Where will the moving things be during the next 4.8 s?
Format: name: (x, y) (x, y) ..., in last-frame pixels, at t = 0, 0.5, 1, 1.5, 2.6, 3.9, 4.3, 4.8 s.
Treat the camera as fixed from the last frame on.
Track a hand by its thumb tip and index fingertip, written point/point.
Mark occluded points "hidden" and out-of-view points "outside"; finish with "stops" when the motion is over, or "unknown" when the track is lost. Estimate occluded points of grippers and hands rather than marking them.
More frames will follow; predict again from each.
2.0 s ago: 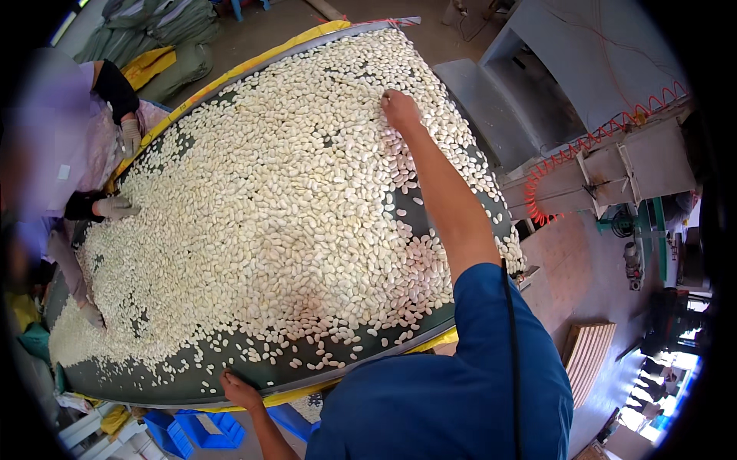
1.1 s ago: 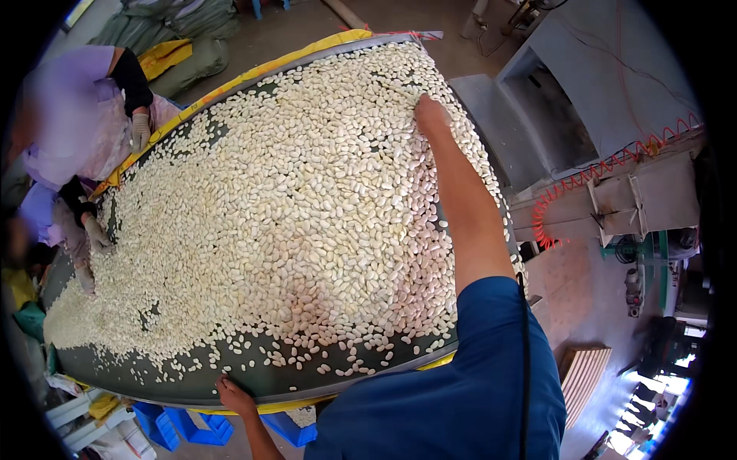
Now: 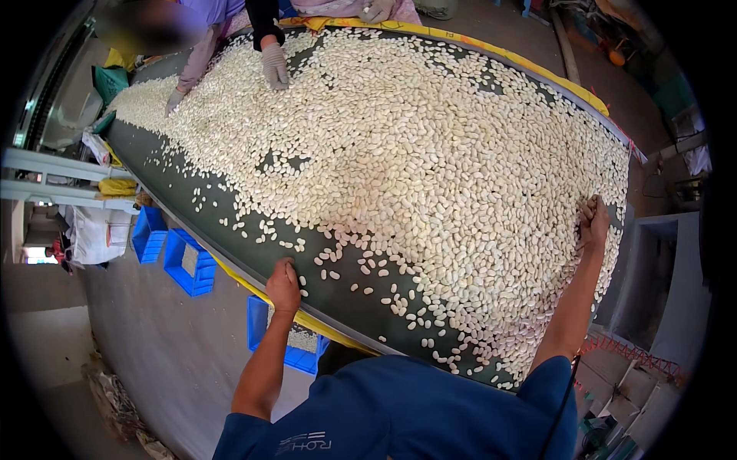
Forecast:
left hand: (289, 264)/(291, 261) (278, 256)/(280, 254) (268, 248)/(270, 246) (253, 243)/(256, 241) (233, 230)/(237, 228) (213, 219)/(217, 217) (207, 216)/(211, 215) (202, 210)/(206, 211)
right hand: (600, 196)/(592, 196) (392, 159)/(390, 151) (590, 241)/(585, 239) (437, 182)/(428, 181) (328, 165)/(327, 152) (412, 94)/(416, 93) (442, 104)/(440, 112) (359, 95)/(362, 100)

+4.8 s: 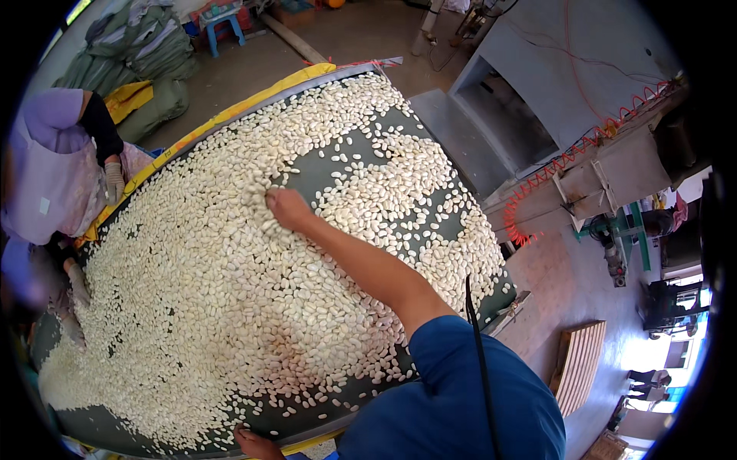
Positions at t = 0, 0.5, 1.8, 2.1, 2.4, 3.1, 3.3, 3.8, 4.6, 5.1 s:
left hand: (240, 429)/(239, 426) (234, 433)/(235, 429) (211, 438)/(210, 433) (207, 438)/(206, 433) (202, 439)/(202, 434) (195, 444)/(196, 440) (192, 443)/(192, 440) (187, 446)/(189, 444) (176, 446)/(177, 443) (168, 446)/(170, 443)
right hand: (269, 199)/(272, 202) (265, 166)/(271, 178) (233, 181)/(235, 175) (188, 334)/(186, 331) (209, 223)/(213, 233) (124, 220)/(130, 220) (117, 226)/(118, 230) (115, 212)/(118, 212) (102, 231)/(105, 228) (113, 225)/(117, 228)

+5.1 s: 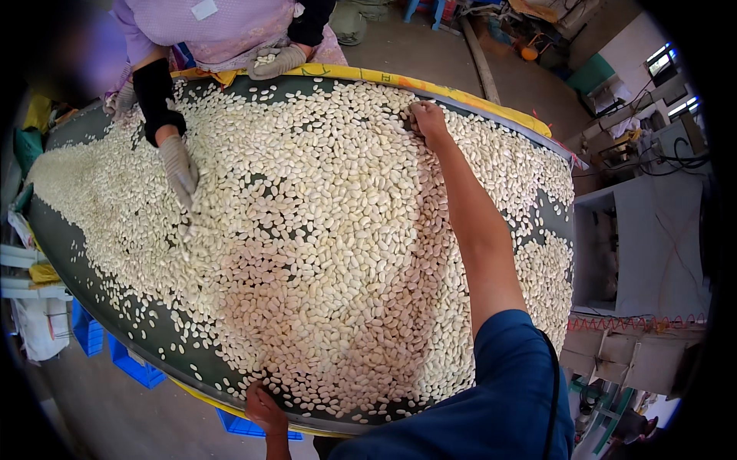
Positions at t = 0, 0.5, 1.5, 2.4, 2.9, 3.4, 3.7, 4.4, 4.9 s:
left hand: (258, 388)/(259, 383) (241, 383)/(241, 378) (207, 367)/(208, 362) (184, 356)/(187, 351) (172, 344)/(174, 339) (161, 338)/(163, 333) (156, 335)/(159, 330) (144, 326)/(148, 321) (135, 322)/(138, 317)
right hand: (410, 105)/(405, 111) (395, 118)/(397, 128) (399, 115)/(395, 125) (514, 196)/(508, 196) (314, 224)/(312, 217) (221, 183)/(223, 182) (226, 192)/(230, 190) (181, 260)/(179, 248) (235, 189)/(244, 184)

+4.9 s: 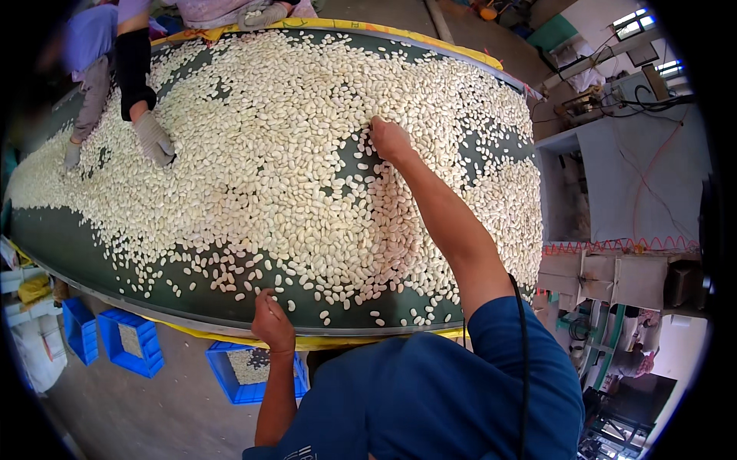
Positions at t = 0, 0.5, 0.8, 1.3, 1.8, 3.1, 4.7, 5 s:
handful of white beans: hidden (411, 161) (388, 138) (382, 212) (345, 258) (250, 301) (157, 292) (158, 290)
left hand: (268, 297)/(269, 290) (251, 296)/(252, 287) (235, 290)/(236, 283) (281, 275)/(292, 275) (327, 239)/(336, 235) (244, 283)/(253, 288) (149, 276)/(153, 280) (151, 274)/(155, 279)
right hand: (373, 133)/(378, 130) (412, 141)/(410, 146) (385, 133)/(388, 137) (379, 192)/(374, 198) (363, 238)/(359, 231) (445, 125)/(444, 128) (378, 88)/(375, 94) (347, 79)/(354, 82)

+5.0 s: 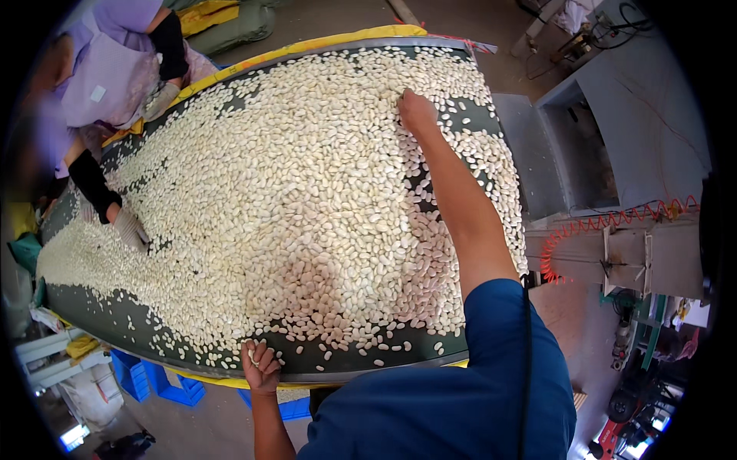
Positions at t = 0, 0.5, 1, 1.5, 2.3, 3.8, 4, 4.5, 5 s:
handful of white beans: (254, 358) (216, 356) (209, 356) (201, 350) (185, 346) (158, 341) (155, 341) (150, 338) (145, 335)
left hand: (242, 343)/(249, 349) (218, 345)/(224, 347) (208, 348)/(210, 348) (199, 342)/(200, 342) (183, 339)/(185, 340) (155, 335)/(158, 337) (154, 335)/(156, 337) (147, 332)/(150, 336) (142, 330)/(144, 334)
right hand: (400, 103)/(407, 105) (364, 96)/(357, 98) (304, 115)/(314, 115) (193, 188)/(197, 188) (188, 200)/(192, 195) (204, 203)/(209, 202) (202, 217)/(210, 216) (193, 236)/(199, 236) (217, 180)/(218, 183)

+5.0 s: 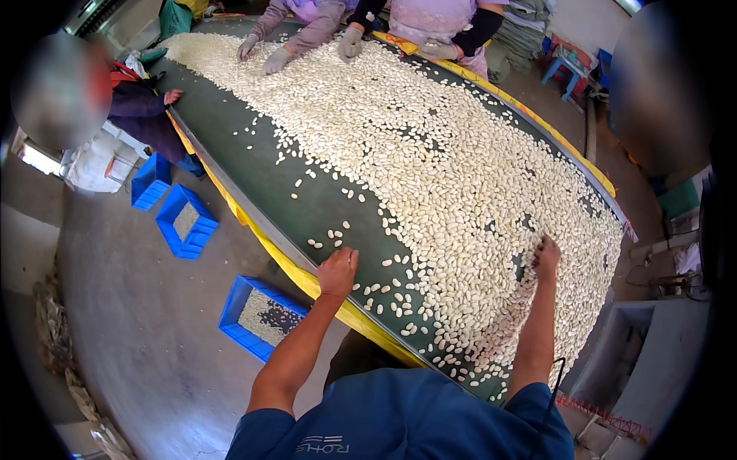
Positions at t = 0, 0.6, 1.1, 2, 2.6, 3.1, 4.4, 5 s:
handful of white beans: (350, 260) (340, 256) (263, 194) (241, 174) (236, 165) (231, 158) (219, 147) (215, 141)
left hand: (354, 253)/(349, 257) (348, 249)/(345, 251) (271, 186)/(273, 190) (247, 167)/(247, 169) (241, 159)/(241, 161) (238, 153)/(238, 154) (224, 141)/(224, 143) (220, 136)/(220, 138)
right hand: (542, 236)/(537, 237) (361, 161)/(364, 161) (422, 169)/(419, 175) (400, 127)/(396, 128) (382, 105)/(384, 104) (333, 126)/(336, 126) (371, 123)/(372, 119) (280, 102)/(284, 102)

